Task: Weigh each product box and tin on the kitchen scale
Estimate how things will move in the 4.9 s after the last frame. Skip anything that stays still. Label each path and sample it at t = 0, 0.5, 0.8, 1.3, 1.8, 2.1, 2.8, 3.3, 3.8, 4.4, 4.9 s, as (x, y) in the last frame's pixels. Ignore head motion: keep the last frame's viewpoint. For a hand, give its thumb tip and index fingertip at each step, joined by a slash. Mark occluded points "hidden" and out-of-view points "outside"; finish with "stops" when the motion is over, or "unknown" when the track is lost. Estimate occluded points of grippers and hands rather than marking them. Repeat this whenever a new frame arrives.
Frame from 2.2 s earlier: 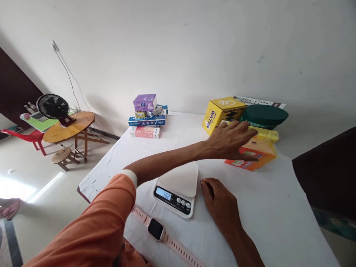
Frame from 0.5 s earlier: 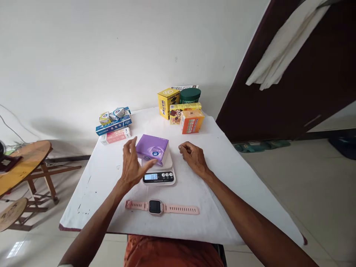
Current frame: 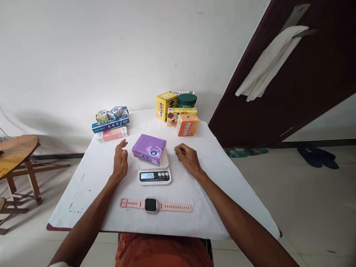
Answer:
purple tissue pack: (149, 148) (149, 148) (149, 148) (154, 149) (152, 148) (162, 127) (189, 103) (188, 106) stops
yellow and white soap box: (102, 116) (102, 116) (102, 116) (102, 116) (102, 116) (102, 116) (102, 116) (102, 116) (102, 116) (103, 114) (98, 108)
left hand: (125, 150)/(126, 140) (131, 152)/(126, 139) (139, 155)/(131, 136) (152, 163)/(158, 133) (148, 161)/(157, 137) (163, 133)/(165, 116) (186, 111)/(189, 96) (177, 116)/(184, 95) (114, 125)/(104, 117) (113, 121)/(105, 113) (104, 114)/(94, 105)

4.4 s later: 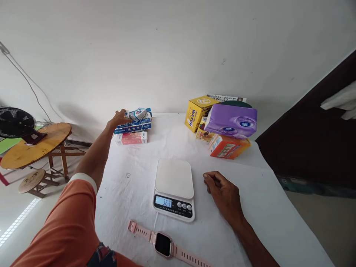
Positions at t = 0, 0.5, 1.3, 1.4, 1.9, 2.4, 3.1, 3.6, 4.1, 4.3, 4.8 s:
yellow and white soap box: (124, 115) (119, 109) (174, 174) (173, 175) (173, 175) (179, 161) (204, 145) (199, 148) stops
blue and white soap box: (138, 114) (138, 114) (138, 114) (138, 114) (138, 114) (138, 114) (138, 114) (140, 114) (150, 130) (171, 166) (177, 182)
left hand: (133, 123)/(127, 114) (124, 116)/(115, 106) (167, 181)/(167, 159) (153, 166)/(154, 153) (166, 179)/(161, 159) (175, 170)/(180, 155) (190, 147)/(208, 139) (145, 117)/(139, 110) (149, 136)/(146, 125) (166, 171)/(166, 155) (159, 174)/(156, 151)

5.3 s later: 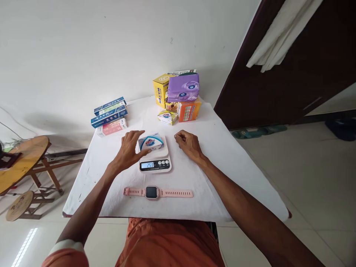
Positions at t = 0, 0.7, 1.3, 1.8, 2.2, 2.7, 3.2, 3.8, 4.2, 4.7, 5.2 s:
blue and white soap box: (151, 142) (164, 110) (166, 113) stops
pink toothpaste box: (112, 128) (112, 128) (112, 128) (115, 127) (118, 130) (128, 131) (155, 143) (152, 145) (152, 145) (150, 146) (189, 128)
left hand: (150, 149)/(146, 132) (159, 118)/(165, 105) (151, 123)/(154, 113) (120, 132)/(112, 124) (120, 135)/(113, 130) (128, 140)/(122, 133) (152, 152)/(148, 136) (123, 135)/(124, 132) (123, 136)/(126, 134) (116, 135)/(120, 132) (116, 135)/(120, 133)
right hand: (175, 136)/(176, 140) (177, 134)/(177, 139) (177, 134)/(177, 139) (174, 135)/(176, 140) (174, 135)/(176, 140) (175, 135)/(176, 140) (176, 136)/(177, 140) (175, 137)/(176, 141) (174, 132)/(175, 132) (150, 152)/(146, 141) (187, 133)/(185, 124)

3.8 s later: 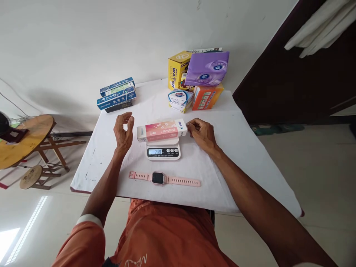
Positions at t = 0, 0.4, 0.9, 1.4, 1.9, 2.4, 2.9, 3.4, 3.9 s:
pink toothpaste box: (162, 131) (162, 131) (159, 132) (203, 115) (204, 114) (207, 115) stops
blue toothpaste box: (116, 99) (116, 99) (116, 99) (116, 99) (116, 99) (117, 99) (117, 102) (151, 119) (160, 126)
left hand: (132, 117)/(133, 115) (133, 118)/(135, 116) (125, 116)/(128, 114) (125, 116)/(129, 114) (129, 114)/(127, 111) (125, 104)/(119, 95) (117, 108)/(113, 101) (141, 130)/(141, 118) (150, 130)/(148, 113)
right hand: (187, 124)/(188, 128) (189, 117)/(190, 119) (159, 139)/(156, 126) (201, 121)/(200, 110) (195, 123)/(194, 119) (193, 127)/(194, 131) (195, 126)/(195, 132) (195, 126)/(198, 134) (195, 126)/(199, 133)

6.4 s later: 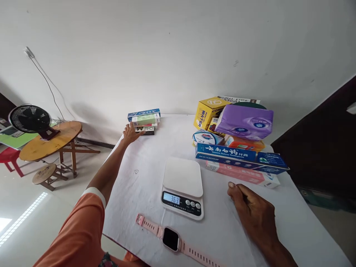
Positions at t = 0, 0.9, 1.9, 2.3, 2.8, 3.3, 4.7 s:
green toothpaste box: (146, 119) (148, 122) (184, 175) (186, 179) (186, 179) (189, 176) (239, 162)
left hand: (145, 133)/(134, 123) (147, 129)/(140, 122) (168, 180)/(165, 165) (153, 161)/(153, 152) (159, 166)/(157, 155) (178, 184)/(180, 168) (146, 140)/(138, 131)
right hand: (230, 185)/(233, 200) (227, 185)/(227, 193) (232, 183)/(231, 197) (233, 183)/(231, 196) (234, 184)/(231, 197) (239, 182)/(235, 198) (232, 185)/(234, 198)

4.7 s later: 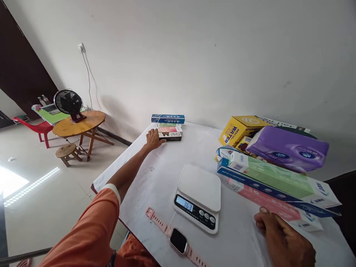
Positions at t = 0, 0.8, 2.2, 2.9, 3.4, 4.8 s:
black and white R&O box: (168, 136) (167, 147) (201, 184) (200, 181) (202, 180) (275, 209)
left hand: (166, 139)/(160, 129) (158, 154)/(157, 145) (175, 155)/(177, 154) (172, 150)/(176, 152) (172, 149)/(176, 152) (166, 136)/(162, 129)
right hand: (257, 205)/(256, 219) (259, 204)/(254, 218) (258, 205)/(253, 217) (207, 191)/(213, 179) (200, 188)/(202, 177) (237, 212)/(244, 228)

